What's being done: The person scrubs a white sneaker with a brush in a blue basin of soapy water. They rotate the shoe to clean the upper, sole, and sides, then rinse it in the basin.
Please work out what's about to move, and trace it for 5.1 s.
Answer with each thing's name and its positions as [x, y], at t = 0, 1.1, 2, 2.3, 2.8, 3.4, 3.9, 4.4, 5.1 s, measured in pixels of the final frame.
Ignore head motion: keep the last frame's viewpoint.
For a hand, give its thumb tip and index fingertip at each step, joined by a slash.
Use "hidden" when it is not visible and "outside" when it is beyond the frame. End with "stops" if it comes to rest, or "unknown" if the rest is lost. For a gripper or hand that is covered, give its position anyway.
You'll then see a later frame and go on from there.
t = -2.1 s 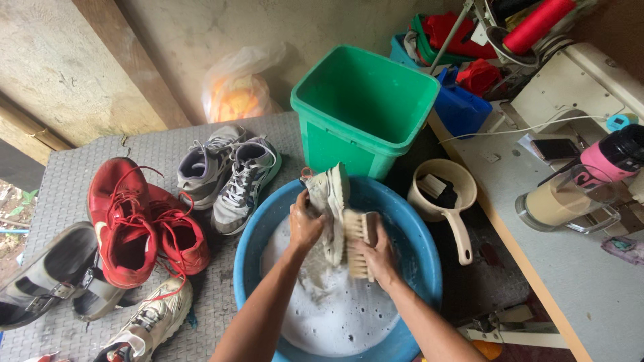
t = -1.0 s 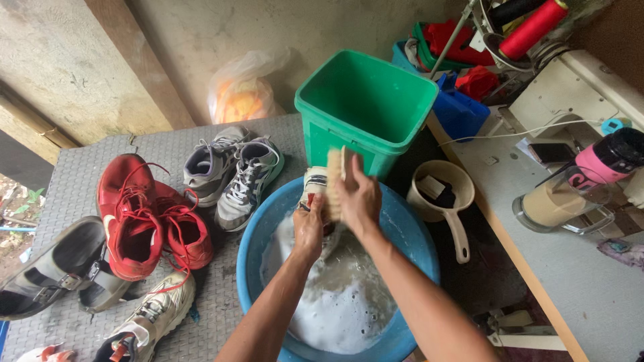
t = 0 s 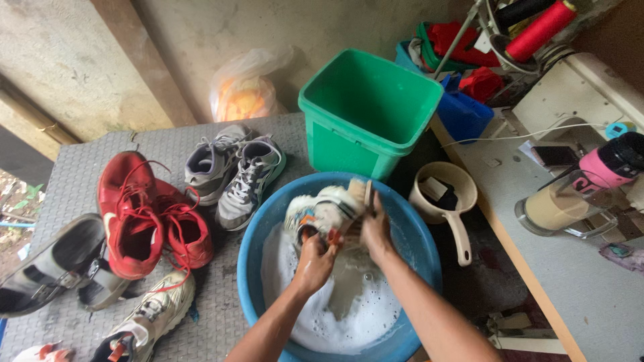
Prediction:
white sneaker with orange tabs: [322, 213] [341, 222] [325, 208] [319, 206] [318, 203] [310, 220] [307, 239] [322, 255] [321, 234]
wooden scrub brush: [359, 209] [456, 190] [401, 217] [357, 249] [345, 240] [356, 201] [365, 227] [371, 223] [369, 238]
beige plastic water dipper: [444, 193] [463, 200] [458, 202] stops
left hand: [337, 239]/[341, 236] [342, 228]/[342, 226] [322, 205]/[332, 202] [312, 199]/[325, 195] [312, 198]/[326, 202] [330, 202]/[340, 204] [347, 228]/[354, 235] [350, 280]/[345, 285] [348, 233]/[355, 239]
right hand: [365, 211]/[374, 192] [468, 195]/[468, 192] [408, 202]/[387, 195] [357, 249]/[363, 209] [348, 242]/[353, 202] [354, 195]/[373, 180] [364, 222]/[384, 207] [367, 221]/[378, 192] [367, 229]/[382, 201]

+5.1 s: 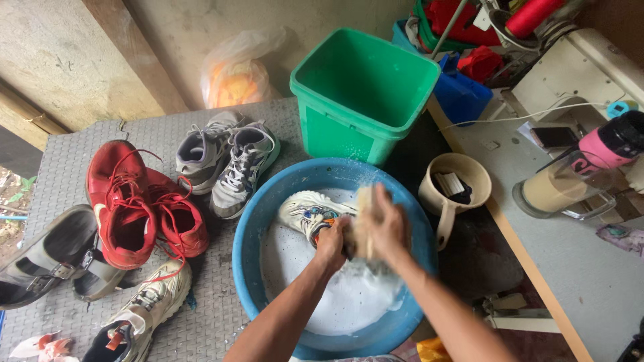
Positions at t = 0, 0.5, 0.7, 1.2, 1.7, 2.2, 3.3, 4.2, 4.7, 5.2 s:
wooden scrub brush: [365, 221] [375, 222] [371, 220] [344, 210] [341, 252] [345, 262] [340, 232] [327, 210] [323, 227] [321, 240]
left hand: [345, 217]/[352, 223] [348, 245]/[352, 249] [336, 250]/[336, 250] [331, 246]/[333, 237] [318, 247]/[319, 232] [307, 247]/[309, 238] [300, 222]/[309, 214] [311, 215]/[321, 218] [311, 218]/[323, 222] [300, 211]/[314, 216]
right hand: [364, 213]/[379, 184] [371, 204]/[391, 188] [366, 214]/[386, 189] [345, 205]/[359, 177] [341, 232]/[356, 205] [345, 254]/[353, 226] [340, 238]/[353, 206] [323, 210]/[339, 183] [324, 221]/[338, 198] [321, 241]/[335, 215]

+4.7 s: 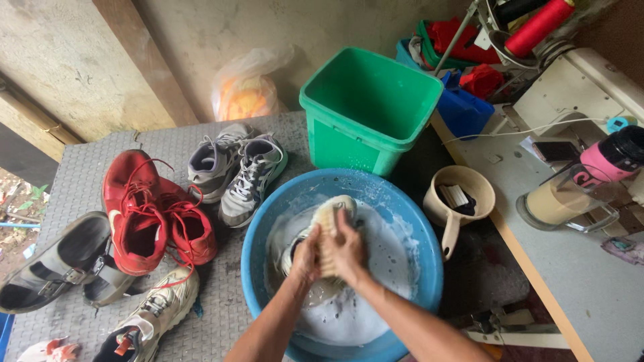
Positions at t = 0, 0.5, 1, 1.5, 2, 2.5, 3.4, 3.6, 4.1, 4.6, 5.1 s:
white sneaker with orange tabs: [317, 231] [316, 225] [325, 213] [329, 213] [336, 236] [331, 243] [331, 246] [318, 228] [320, 231] [326, 239] [315, 237]
wooden scrub brush: [329, 236] [326, 250] [337, 252] [358, 249] [371, 228] [352, 198] [356, 222] [324, 261] [329, 241] [334, 218] [351, 208]
left hand: [317, 227]/[328, 232] [306, 221]/[319, 226] [294, 224]/[313, 220] [292, 216]/[316, 213] [345, 252]/[345, 243] [321, 235]/[334, 238] [319, 235]/[331, 238] [306, 228]/[319, 230] [311, 225]/[321, 233] [309, 225]/[324, 227] [298, 229]/[316, 231]
right hand: [329, 231]/[344, 208] [327, 250]/[340, 225] [338, 270]/[331, 234] [367, 261]/[370, 228] [375, 217]/[368, 208] [344, 192]/[361, 165] [355, 218]/[377, 200] [323, 245]/[345, 214] [322, 232]/[342, 196] [331, 214]/[349, 185] [348, 199]/[372, 178]

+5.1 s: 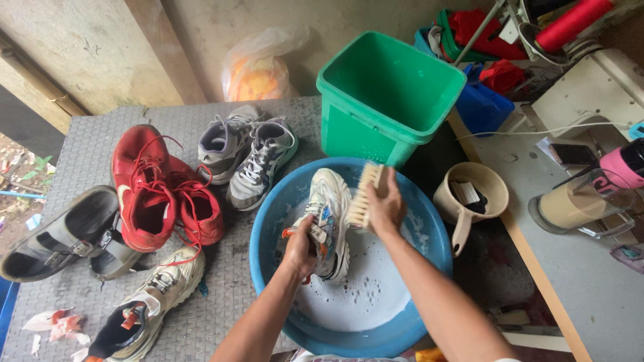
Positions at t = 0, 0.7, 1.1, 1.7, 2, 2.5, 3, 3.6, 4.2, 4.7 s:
white sneaker with orange tabs: [327, 223] [337, 211] [336, 215] [335, 236] [328, 211] [321, 230] [339, 232] [338, 239] [332, 220] [338, 237]
wooden scrub brush: [366, 196] [329, 231] [336, 238] [346, 210] [326, 247] [392, 239] [369, 211] [362, 212] [335, 258] [372, 219]
left hand: [311, 214]/[328, 218] [316, 214]/[335, 214] [324, 214]/[336, 219] [317, 219]/[327, 221] [310, 216]/[325, 217] [305, 223]/[319, 225] [338, 222]/[351, 225] [337, 226]/[346, 229] [321, 212]/[334, 223] [364, 265]/[346, 258]
right hand: [364, 187]/[389, 168] [326, 238]/[334, 201] [336, 236]/[349, 210] [342, 211]/[360, 185] [323, 254]/[336, 214] [379, 251]/[391, 217] [371, 204]/[391, 186] [359, 215]/[382, 189] [332, 256]/[350, 214] [369, 213]/[384, 195]

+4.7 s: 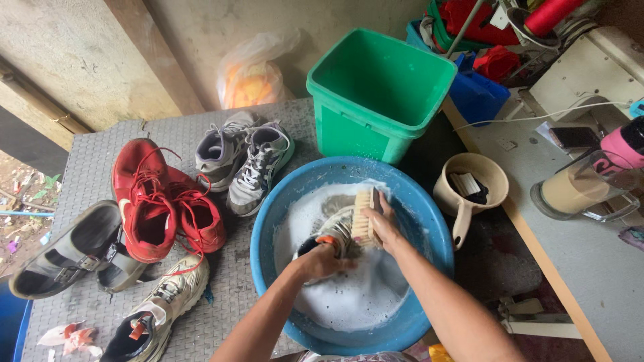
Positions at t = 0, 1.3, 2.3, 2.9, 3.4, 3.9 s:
white sneaker with orange tabs: [332, 236] [345, 225] [330, 224] [326, 228] [323, 212] [330, 210]
wooden scrub brush: [366, 216] [375, 245] [358, 208] [339, 207] [348, 203] [382, 211]
left hand: [359, 263]/[342, 257] [359, 210]/[365, 171] [324, 229]/[329, 188] [316, 227]/[325, 192] [320, 213]/[313, 175] [320, 169]/[323, 179]
right hand: [363, 211]/[378, 192] [375, 238]/[382, 217] [356, 218]/[364, 201] [339, 216]/[348, 195] [361, 210]/[364, 180] [379, 215]/[391, 189]

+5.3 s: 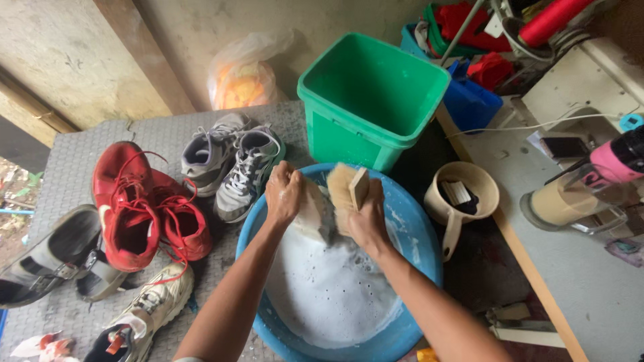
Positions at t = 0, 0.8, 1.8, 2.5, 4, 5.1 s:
wooden scrub brush: [348, 197] [349, 243] [315, 224] [345, 175] [331, 182] [326, 209]
left hand: [298, 171]/[295, 174] [272, 166]/[279, 181] [306, 167]/[316, 171] [319, 172]/[325, 181] [294, 175]/[307, 182] [281, 168]/[297, 171]
right hand: [342, 215]/[352, 189] [352, 248]/[369, 221] [314, 222]/[339, 190] [345, 172]/[368, 148] [328, 201]/[345, 176] [324, 218]/[335, 191]

